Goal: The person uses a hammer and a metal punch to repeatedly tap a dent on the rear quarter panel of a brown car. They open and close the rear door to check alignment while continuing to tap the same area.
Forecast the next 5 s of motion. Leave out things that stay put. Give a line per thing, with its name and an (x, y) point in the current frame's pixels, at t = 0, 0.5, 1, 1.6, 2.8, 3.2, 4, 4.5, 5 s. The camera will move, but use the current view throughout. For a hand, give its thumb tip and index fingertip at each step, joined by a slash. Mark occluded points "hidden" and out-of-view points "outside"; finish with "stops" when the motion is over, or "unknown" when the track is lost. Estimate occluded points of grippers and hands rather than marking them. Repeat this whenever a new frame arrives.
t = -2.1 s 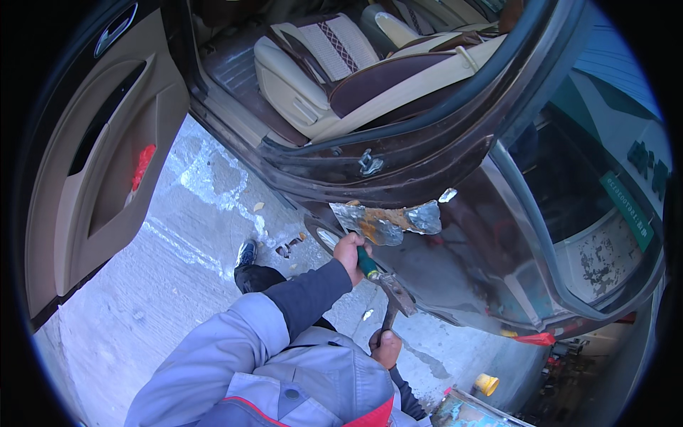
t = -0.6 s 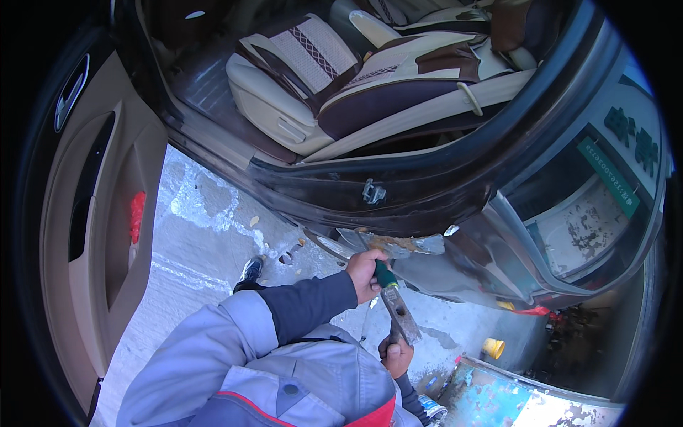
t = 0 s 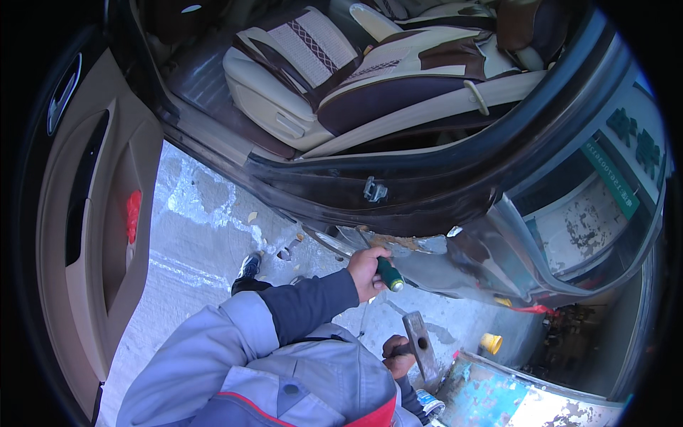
green-handled screwdriver: (383, 265) (388, 284) (391, 292) (382, 293) (361, 282) (355, 278) (331, 280) (312, 241) (331, 236)
hammer: (411, 347) (413, 326) (410, 331) (400, 339) (385, 338) (382, 336) (373, 316) (312, 301) (272, 292)
left hand: (386, 250)/(387, 259) (391, 266)/(392, 269) (399, 276)/(401, 277) (393, 278)/(394, 282) (377, 268)/(380, 275) (369, 267)/(371, 275) (349, 275)/(346, 287) (333, 245)/(323, 254) (349, 241)/(341, 248)
right hand: (393, 352)/(387, 353) (406, 347)/(385, 351) (403, 353)/(379, 354) (392, 360)/(372, 358) (378, 361)/(358, 358) (372, 360)/(355, 358) (360, 331)/(345, 321) (291, 303)/(271, 298) (257, 289)/(250, 298)

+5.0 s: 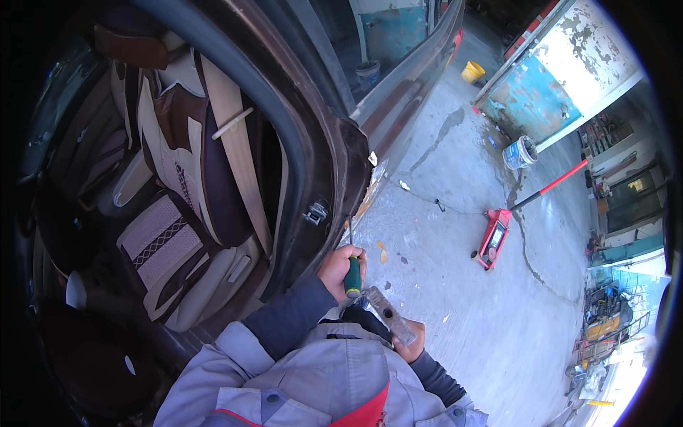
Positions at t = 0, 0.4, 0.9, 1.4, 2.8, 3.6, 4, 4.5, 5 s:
green-handled screwdriver: (353, 265) (354, 266) (353, 265) (354, 263) (352, 264) (348, 268) (351, 274) (345, 272) (335, 270)
hammer: (393, 320) (377, 337) (386, 350) (383, 362) (371, 332) (379, 319) (374, 317) (383, 317) (390, 322)
left hand: (359, 249)/(364, 257) (361, 250)/(366, 258) (359, 250)/(363, 257) (362, 247)/(366, 254) (360, 249)/(363, 256) (355, 254)/(358, 262) (359, 260)/(363, 265) (354, 269)/(354, 276) (342, 273)/(341, 278)
right hand: (390, 334)/(394, 336) (377, 346)/(390, 341) (379, 351)/(390, 345) (375, 353)/(390, 347) (374, 347)/(387, 346) (377, 337)/(385, 345) (377, 336)/(384, 344) (379, 336)/(376, 347) (386, 336)/(371, 350)

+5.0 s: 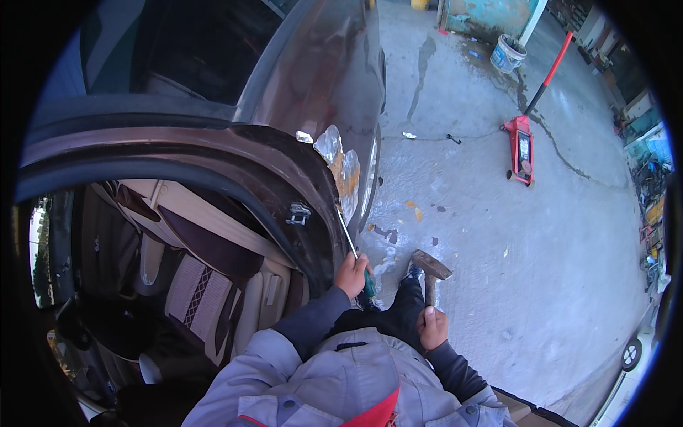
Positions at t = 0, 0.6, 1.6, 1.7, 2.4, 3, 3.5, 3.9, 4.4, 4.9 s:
green-handled screwdriver: (355, 256) (352, 251) (352, 245) (352, 245) (360, 248) (365, 247) (368, 244) (368, 244) (364, 247) (353, 248)
hammer: (430, 289) (426, 278) (373, 315) (374, 315) (380, 318) (393, 324) (401, 322) (409, 329) (402, 324) (382, 325)
left hand: (363, 256)/(364, 262) (360, 248)/(360, 254) (361, 245)/(360, 250) (361, 245)/(360, 250) (369, 246)/(370, 252) (374, 243)/(375, 252) (376, 241)/(380, 247) (377, 240)/(380, 250) (373, 245)/(375, 252) (363, 247)/(363, 254)
right hand: (429, 308)/(421, 325) (425, 294)/(416, 311) (375, 310)/(368, 322) (373, 310)/(366, 322) (379, 314)/(372, 325) (389, 323)/(381, 334) (398, 322)/(389, 333) (404, 323)/(394, 332) (400, 323)/(391, 333) (381, 323)/(374, 336)

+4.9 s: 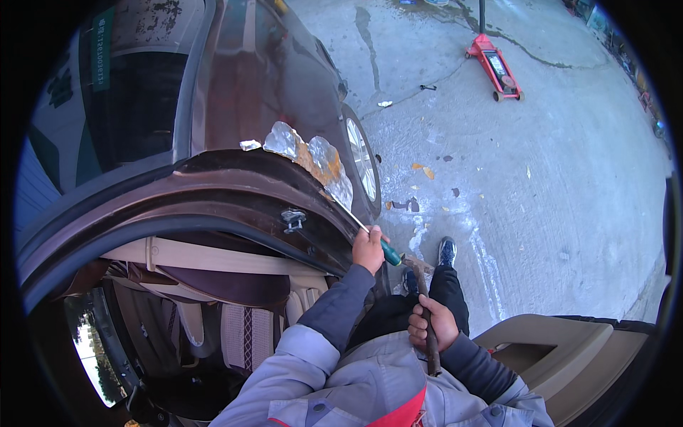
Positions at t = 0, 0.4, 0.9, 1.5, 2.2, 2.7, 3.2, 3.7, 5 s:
green-handled screwdriver: (367, 232) (366, 231) (358, 235) (345, 238) (344, 236) (345, 237) (343, 232) (347, 235) (341, 229)
hammer: (424, 297) (420, 304) (415, 302) (403, 313) (396, 314) (393, 314) (399, 310) stops
left hand: (376, 226)/(380, 233) (375, 226)/(379, 233) (367, 233)/(369, 240) (356, 238)/(354, 244) (355, 237)/(354, 245) (356, 237)/(355, 245) (355, 231)/(355, 241) (359, 234)/(360, 243) (354, 226)/(356, 237)
right hand: (422, 296)/(420, 311) (420, 299)/(418, 314) (412, 299)/(411, 314) (398, 308)/(400, 321) (391, 312)/(391, 322) (390, 313)/(394, 325) (397, 310)/(396, 320) (396, 308)/(397, 318) (398, 310)/(397, 323)

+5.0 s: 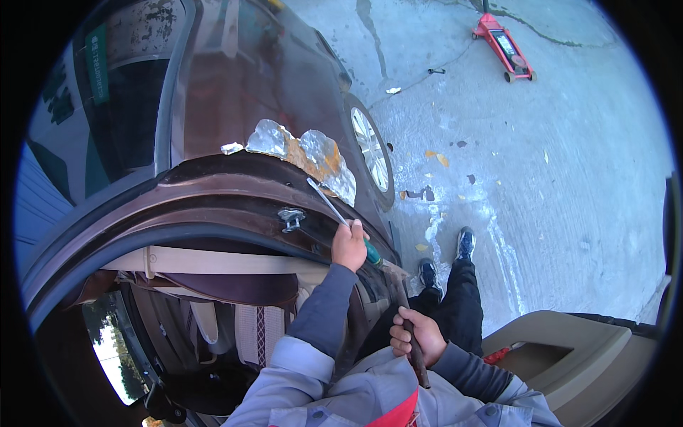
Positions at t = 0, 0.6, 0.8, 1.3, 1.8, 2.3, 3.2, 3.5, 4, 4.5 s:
green-handled screwdriver: (346, 224) (363, 235) (361, 244) (334, 234) (335, 216) (334, 206) (340, 205) stops
hammer: (404, 305) (422, 303) (431, 299) (456, 255) (515, 200) (437, 272) (450, 257) (449, 259) (449, 254) (492, 290)
left hand: (358, 221)/(361, 232) (371, 228)/(377, 237) (358, 224)/(368, 237) (326, 210)/(333, 211) (322, 198)/(334, 193) (324, 189)/(331, 189) (329, 188)/(336, 190) (326, 188)/(333, 189) (336, 191)/(343, 191) (331, 191)/(337, 192)
right hand: (404, 310)/(403, 325) (417, 305)/(417, 316) (425, 302)/(425, 312) (454, 273)/(450, 288) (463, 270)/(468, 265) (435, 323)/(455, 312) (452, 308)/(465, 307) (449, 305)/(464, 300) (450, 306)/(468, 302) (456, 311)/(470, 314)

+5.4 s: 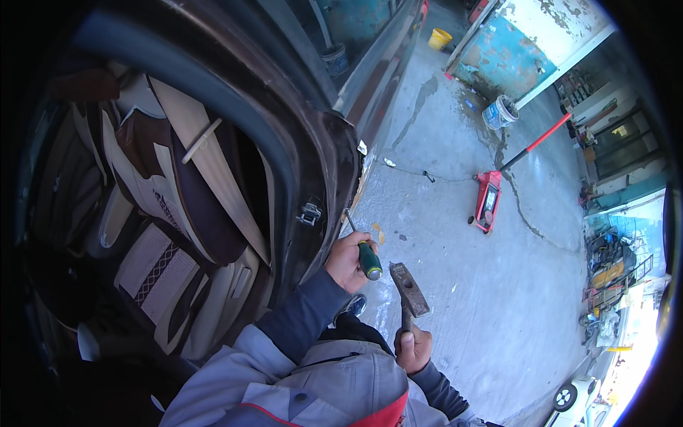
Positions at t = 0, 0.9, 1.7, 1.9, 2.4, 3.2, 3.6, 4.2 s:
green-handled screwdriver: (364, 249) (398, 243) (447, 226) (457, 240) (470, 232) (487, 222) (505, 224) hidden
hammer: (408, 305) (442, 275) (455, 225) (465, 237) (472, 228) (482, 216) (503, 217) (491, 204)
brown rear car door with beige trim: outside outside outside outside outside outside outside (483, 421)
left hand: (366, 233)/(371, 241) (403, 226)/(408, 231) (449, 217)/(451, 222) (444, 189)/(447, 195) (378, 256)/(379, 254) (454, 407)/(449, 402) outside (517, 302)/(502, 295)
right hand: (402, 334)/(401, 344) (443, 306)/(431, 314) (453, 234)/(453, 242) (459, 246)/(465, 255) (478, 247)/(479, 249) (483, 222)/(490, 222) (506, 224)/(509, 224) (494, 212)/(491, 215)

